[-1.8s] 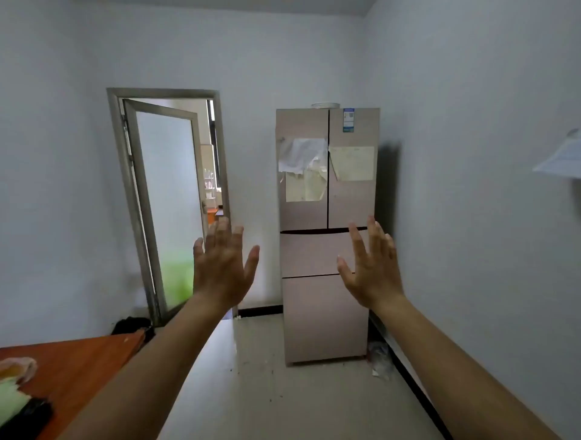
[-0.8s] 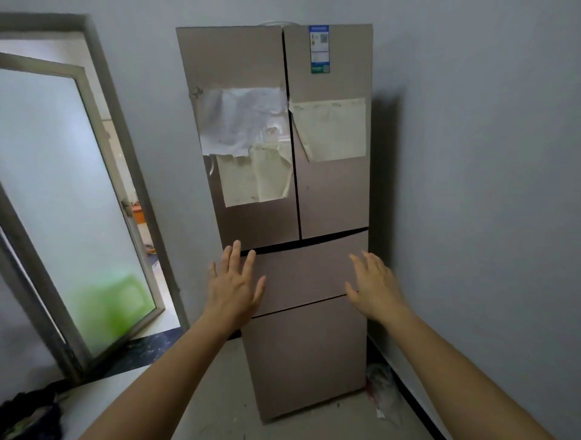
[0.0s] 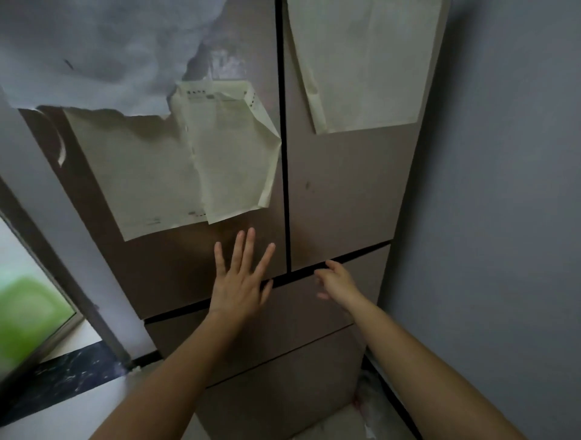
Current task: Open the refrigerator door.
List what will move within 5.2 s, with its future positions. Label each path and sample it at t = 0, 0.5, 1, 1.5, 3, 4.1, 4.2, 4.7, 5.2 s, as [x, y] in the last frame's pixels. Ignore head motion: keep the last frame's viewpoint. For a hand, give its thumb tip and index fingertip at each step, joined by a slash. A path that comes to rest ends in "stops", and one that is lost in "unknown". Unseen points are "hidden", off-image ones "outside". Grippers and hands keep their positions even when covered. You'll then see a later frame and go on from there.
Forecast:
right upper refrigerator door with blue label: [354, 109] [354, 135] [371, 150] [469, 121] [428, 144] stops
left upper refrigerator door with torn papers: [172, 136] [172, 136] [172, 136] [172, 136] [172, 136] [172, 136] [169, 138] [169, 139] [186, 167]
left hand: [271, 280]/[266, 241] [263, 282]/[265, 242] [340, 224]/[320, 204] [487, 235]/[470, 242] [261, 249]/[242, 228] [207, 265]/[216, 291] [209, 258]/[222, 277] [209, 254]/[227, 263] [203, 271]/[232, 279]
right hand: [316, 270]/[325, 261] [334, 248]/[313, 256] [382, 268]/[360, 277] [503, 273]/[489, 270] [301, 240]/[302, 232] [264, 214]/[279, 199] [268, 218]/[281, 199] [271, 226]/[281, 203] [263, 268]/[287, 217]

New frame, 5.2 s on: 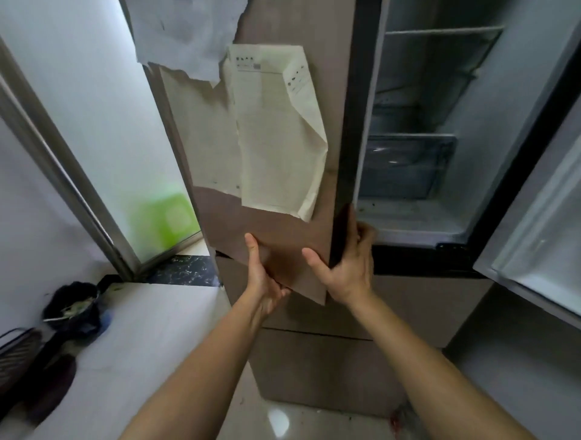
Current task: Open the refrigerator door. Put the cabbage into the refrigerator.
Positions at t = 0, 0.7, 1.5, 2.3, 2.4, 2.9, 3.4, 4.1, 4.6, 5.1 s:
left upper refrigerator door with torn papers: [254, 132] [188, 201] outside outside stops
left hand: [254, 232]/[284, 249] [171, 291]/[209, 271] [36, 281]/[46, 268] outside outside unknown
right hand: [304, 249]/[348, 205] [280, 300]/[296, 266] [116, 319]/[115, 286] [55, 415]/[42, 363] outside unknown

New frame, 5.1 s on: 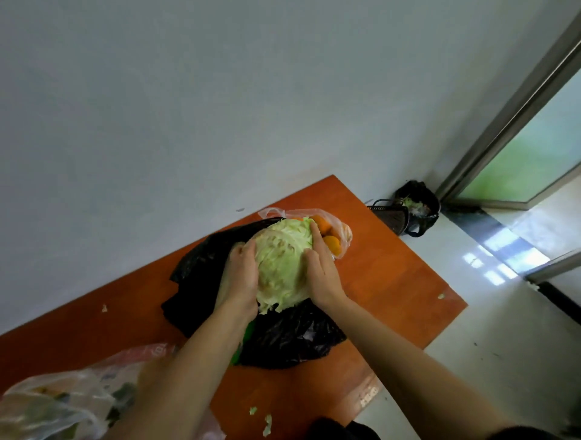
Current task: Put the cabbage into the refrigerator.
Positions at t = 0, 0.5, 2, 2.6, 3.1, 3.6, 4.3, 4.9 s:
pale green cabbage: [282, 262] [354, 238] hidden hidden hidden hidden hidden hidden
left hand: [253, 237]/[262, 243] [324, 202]/[309, 189] unknown
right hand: [308, 248]/[311, 221] [396, 245]/[414, 205] unknown

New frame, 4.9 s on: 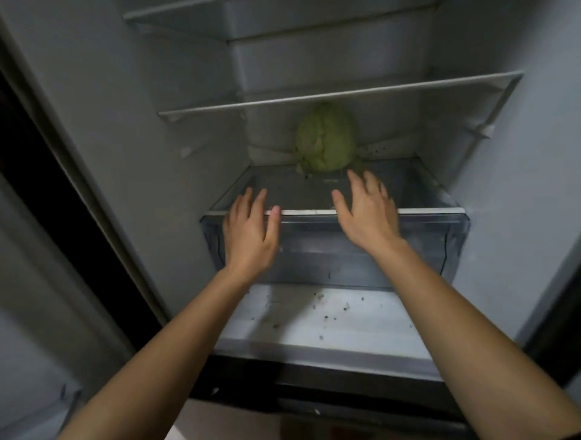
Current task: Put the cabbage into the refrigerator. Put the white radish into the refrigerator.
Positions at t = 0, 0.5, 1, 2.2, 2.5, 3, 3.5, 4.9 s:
left hand: [275, 209]/[263, 194] [141, 386]/[135, 319] unknown
right hand: [338, 192]/[353, 173] [248, 290]/[279, 237] unknown

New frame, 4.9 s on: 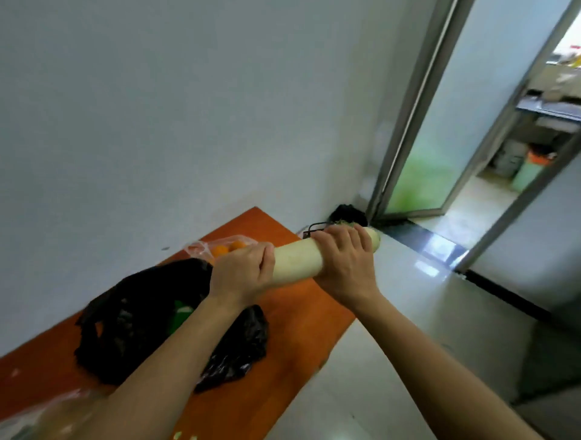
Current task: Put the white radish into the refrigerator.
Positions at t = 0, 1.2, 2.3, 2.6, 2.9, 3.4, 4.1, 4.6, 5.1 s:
long white radish: [300, 259] hidden outside outside outside outside outside outside hidden

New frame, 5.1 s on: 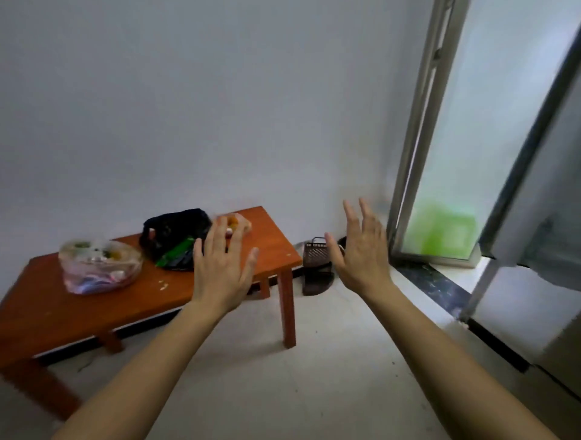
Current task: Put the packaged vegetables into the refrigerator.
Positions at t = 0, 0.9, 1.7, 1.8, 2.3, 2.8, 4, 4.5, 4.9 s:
green and white vegetable packet: [175, 253] [175, 253] [172, 249] [174, 253] [183, 256] [189, 235] outside outside hidden
left hand: [253, 248]/[239, 227] [140, 224]/[131, 215] [157, 239]/[163, 238] [157, 244]/[164, 243] [155, 254]/[165, 255] [160, 237]/[168, 238] [558, 319]/outside outside outside
right hand: [329, 235]/[349, 203] [187, 214]/[193, 200] [174, 233]/[186, 229] [170, 237]/[190, 234] [165, 246]/[192, 236] [180, 225]/[185, 221] outside unknown

